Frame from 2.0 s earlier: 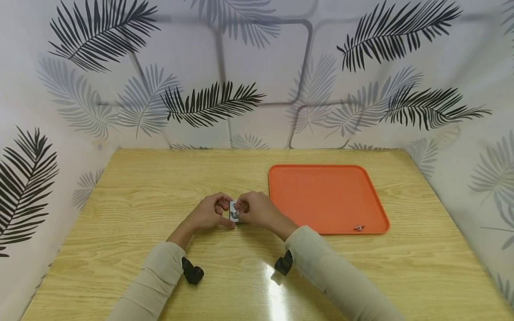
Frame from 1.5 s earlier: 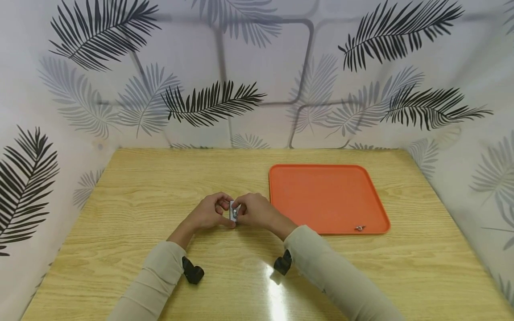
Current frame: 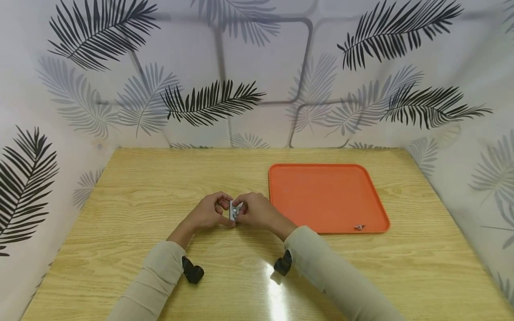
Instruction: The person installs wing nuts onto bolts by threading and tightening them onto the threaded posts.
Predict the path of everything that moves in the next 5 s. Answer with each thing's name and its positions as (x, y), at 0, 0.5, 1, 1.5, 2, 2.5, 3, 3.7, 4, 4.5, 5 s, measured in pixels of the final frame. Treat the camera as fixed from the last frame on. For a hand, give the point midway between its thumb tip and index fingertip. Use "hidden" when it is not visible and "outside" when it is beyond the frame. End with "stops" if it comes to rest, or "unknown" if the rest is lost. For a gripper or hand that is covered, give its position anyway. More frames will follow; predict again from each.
right hand: (239, 208) (241, 213) (241, 207) (238, 210) (241, 213) (238, 209) (238, 211) (240, 214) (240, 214) (284, 198) (346, 210)

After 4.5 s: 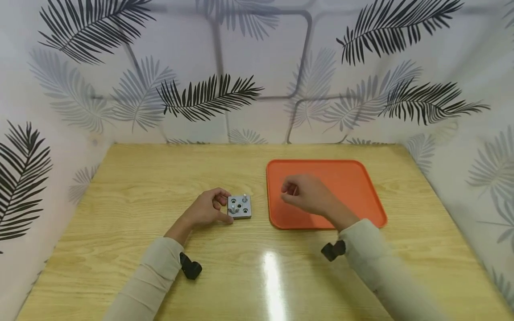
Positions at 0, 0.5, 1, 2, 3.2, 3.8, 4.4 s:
silver wing nut: (357, 223) (357, 223) (354, 222) (313, 196) (242, 194) stops
right hand: (282, 194) (344, 207) (347, 218) (308, 196) (245, 193) stops

